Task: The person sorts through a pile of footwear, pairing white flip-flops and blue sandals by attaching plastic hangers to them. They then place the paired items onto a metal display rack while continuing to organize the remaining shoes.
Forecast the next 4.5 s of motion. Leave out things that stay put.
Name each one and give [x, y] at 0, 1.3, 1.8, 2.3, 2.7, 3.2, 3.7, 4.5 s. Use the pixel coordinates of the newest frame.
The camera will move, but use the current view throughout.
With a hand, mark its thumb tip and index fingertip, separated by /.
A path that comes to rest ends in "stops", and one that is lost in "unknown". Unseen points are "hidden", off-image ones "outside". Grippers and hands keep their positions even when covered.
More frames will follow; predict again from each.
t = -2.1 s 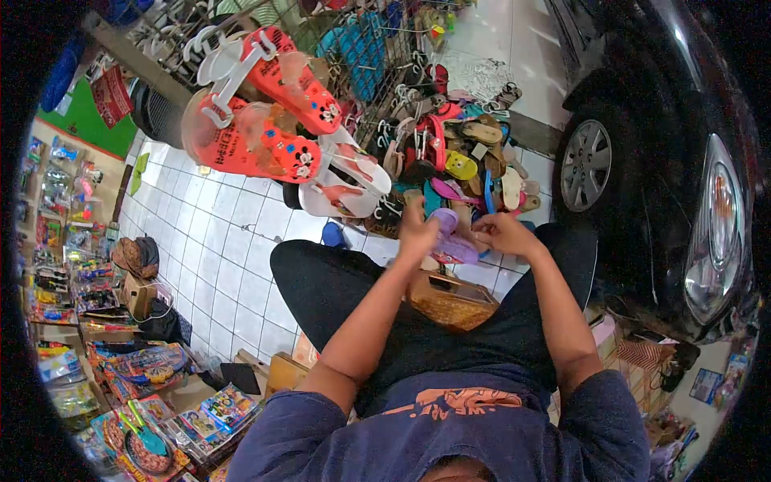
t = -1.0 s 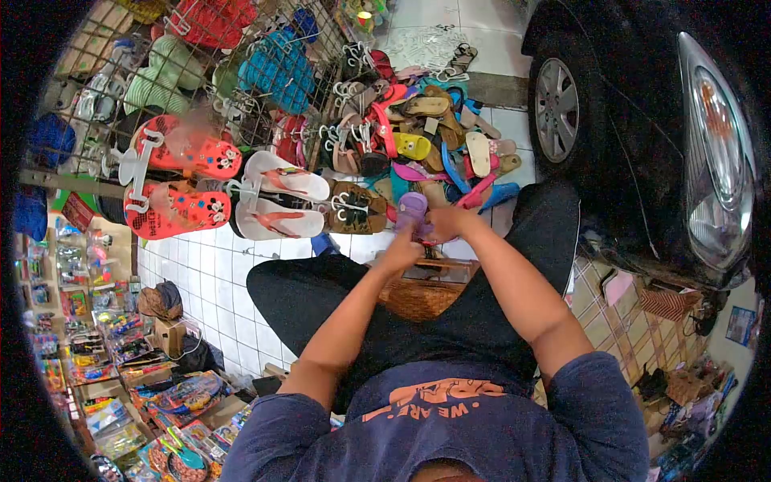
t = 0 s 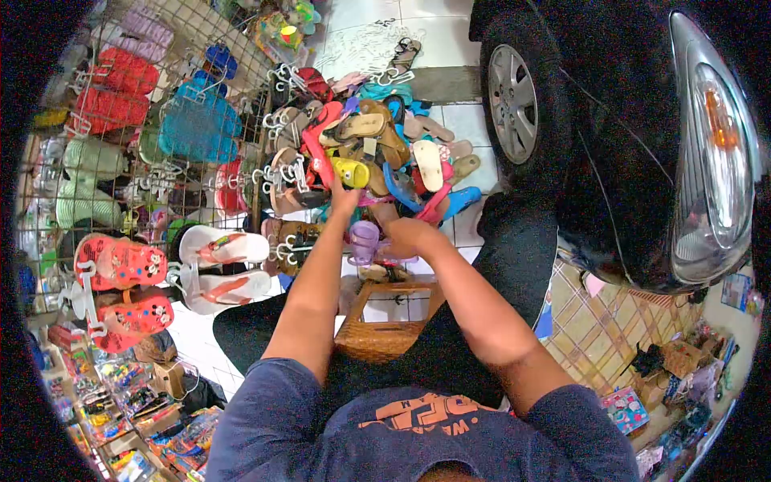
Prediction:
bunch of white plastic hangers: hidden [399, 74] [398, 76] [400, 75] [399, 76] [399, 76] [391, 61] [287, 97]
teal sandal: [393, 92] [393, 92] [393, 92] [393, 92] [393, 92] [393, 92] [393, 92] [359, 143]
teal sandal: [372, 92] [372, 92] [372, 92] [372, 92] [372, 92] [372, 92] [372, 92] [345, 176]
left hand: [360, 185]/[338, 171] [402, 80]/[391, 72] [400, 78]/[392, 67] [400, 80]/[394, 68] [400, 79]/[396, 68] [398, 78]/[395, 69] [401, 62]/[386, 55] [301, 112]/[294, 87]
right hand: [382, 255]/[395, 239] [437, 145]/[456, 139] [436, 145]/[456, 133] [433, 147]/[452, 133] [429, 147]/[447, 135] [426, 151]/[445, 137] [427, 152]/[444, 133] [368, 163]/[384, 123]

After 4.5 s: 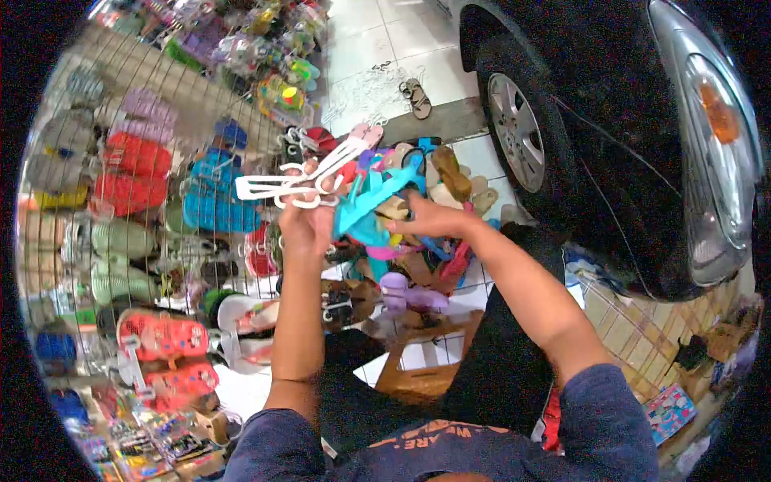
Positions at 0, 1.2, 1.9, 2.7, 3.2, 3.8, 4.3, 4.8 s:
bunch of white plastic hangers: [295, 184] [351, 311] [372, 308] [393, 311] [443, 283] [474, 264] [481, 263] [488, 262]
teal sandal: [376, 198] [442, 260] [433, 290] [440, 318] stops
teal sandal: [367, 231] [408, 285] stops
blue cartoon flip-flop: [423, 227] [423, 227] [423, 227] [423, 227] [423, 227] [423, 227] [424, 229] [392, 271]
left hand: [311, 198]/[300, 173] [362, 314]/[367, 316] [369, 302]/[373, 303] [385, 310]/[391, 309] [379, 308]/[384, 300] [385, 309]/[390, 300] [392, 307]/[397, 300] [388, 305]/[387, 289]
right hand: [383, 228]/[394, 183] [426, 296]/[462, 267] [418, 292]/[436, 287] [388, 306]/[391, 314] [439, 280]/[443, 283] [471, 266]/[470, 267] [425, 246]/[434, 222] [386, 264]/[389, 254]

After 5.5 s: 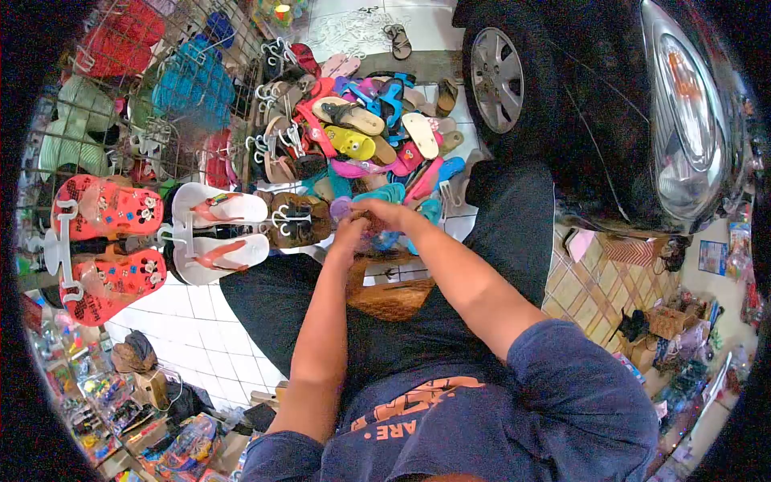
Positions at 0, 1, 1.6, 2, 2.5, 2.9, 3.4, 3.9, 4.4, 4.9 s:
blue cartoon flip-flop: [385, 237] [394, 228] [388, 231] [392, 235] [393, 228] [393, 230] [360, 210] [354, 192] [382, 187] [375, 167]
left hand: [367, 221]/[369, 215] [386, 232]/[378, 221] [383, 237]/[374, 228] [381, 240]/[373, 230] [384, 239]/[377, 228] [384, 238]/[376, 231] [368, 214]/[359, 223] [363, 206]/[356, 202] [384, 221]/[380, 211] [379, 206]/[375, 193]
right hand: [348, 209]/[345, 214] [414, 234]/[408, 223] [405, 227]/[407, 228] [414, 228]/[414, 228] [414, 228]/[414, 228] [408, 240]/[413, 234] [377, 231]/[376, 241] [406, 150]/[411, 160] [445, 171]/[446, 174] [447, 163]/[451, 166]

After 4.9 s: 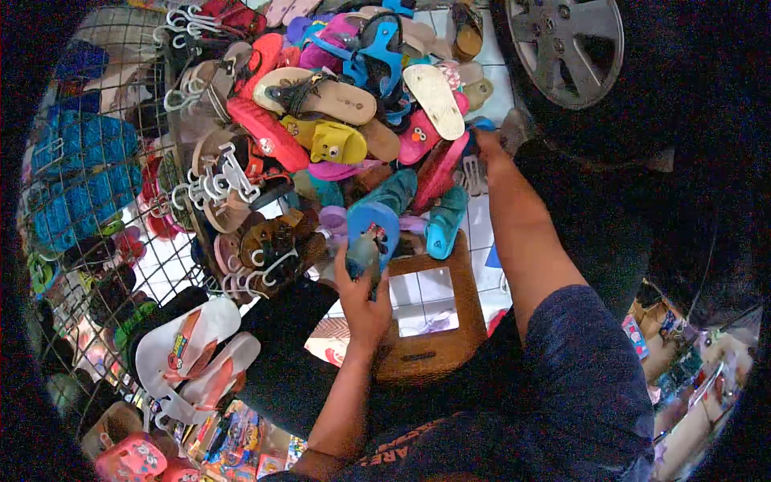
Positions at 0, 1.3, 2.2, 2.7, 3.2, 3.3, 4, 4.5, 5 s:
blue cartoon flip-flop: [371, 237] [335, 276] [322, 377] [372, 374] [377, 387] [366, 388] [380, 384] [357, 374] [310, 327]
blue cartoon flip-flop: [481, 127] [387, 220] [317, 330] [418, 361] [405, 373] [420, 370] [446, 355] [384, 339] [361, 326]
left hand: [385, 271]/[376, 253] [346, 282]/[329, 255] [257, 364]/[282, 318] [340, 381]/[365, 336] [328, 390]/[353, 358] [313, 394]/[335, 363] [327, 435]/[335, 423] [392, 413]/[361, 370] [358, 340]/[321, 324]
right hand: [470, 123]/[474, 124] [399, 244]/[390, 239] [391, 402]/[385, 410] [441, 373]/[422, 339] [424, 384]/[395, 356] [436, 379]/[401, 357] [461, 359]/[413, 345] [412, 345]/[398, 322] [371, 354]/[368, 307]

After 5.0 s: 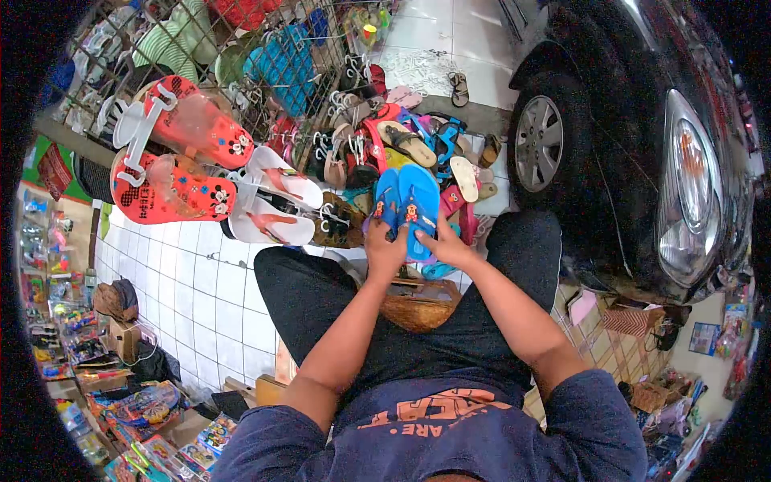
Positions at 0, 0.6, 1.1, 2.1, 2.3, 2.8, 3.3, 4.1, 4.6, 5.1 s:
blue cartoon flip-flop: [387, 205] [365, 201] [361, 205] [376, 199] [402, 203] [416, 201] [416, 209] [423, 208] stops
blue cartoon flip-flop: [418, 211] [395, 202] [389, 203] [407, 204] [425, 223] [443, 225] [440, 233] stops
white plastic sandal hanger: hidden hidden [359, 138] [414, 117] [459, 159] [484, 190] [460, 196] [451, 201] [452, 198] [449, 188]
left hand: [407, 229]/[393, 208] [387, 216]/[378, 222] [382, 217]/[377, 225] [390, 220]/[383, 218] [402, 231]/[399, 221] [414, 232]/[409, 223] [414, 239]/[411, 231] stops
right hand: [416, 232]/[424, 205] [415, 172]/[425, 161] [359, 149]/[358, 134] [429, 117]/[430, 108] [481, 161]/[480, 154] [501, 182]/[489, 179] [465, 193]/[472, 185] [449, 202]/[456, 197] [450, 204]/[456, 195] [450, 190]/[459, 199]

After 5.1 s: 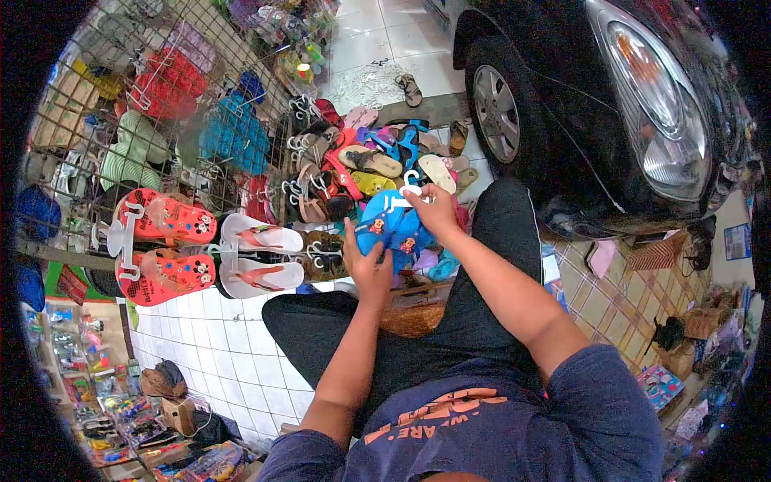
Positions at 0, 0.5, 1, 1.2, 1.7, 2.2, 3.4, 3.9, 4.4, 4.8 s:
blue cartoon flip-flop: [378, 219] [390, 238] [401, 271] [398, 271] [375, 270] [378, 269] [385, 267] [387, 264] [397, 269] [399, 263]
blue cartoon flip-flop: [410, 236] [425, 247] [434, 264] [434, 262] [416, 244] [413, 242] [405, 242] [413, 229] [423, 249] [432, 247]
white plastic sandal hanger: [404, 194] [399, 197] [391, 227] [389, 226] [378, 232] [384, 237] [375, 227] [371, 226] [376, 226] [388, 232]
left hand: [387, 251]/[382, 246] [378, 241]/[356, 220] [389, 245]/[379, 230] [382, 240]/[374, 227] [363, 244]/[363, 228] [372, 247]/[374, 234] [362, 239]/[359, 230] [360, 238]/[358, 230] [372, 237]/[369, 230] [376, 238]/[380, 234]
right hand: [405, 195]/[418, 200] [402, 201]/[414, 196] [394, 242]/[402, 230] [411, 245]/[402, 222] [401, 212]/[401, 206] [400, 212]/[398, 208] [394, 220]/[391, 213] [409, 189]/[409, 186] [391, 222]/[392, 224] [398, 221]/[404, 226]

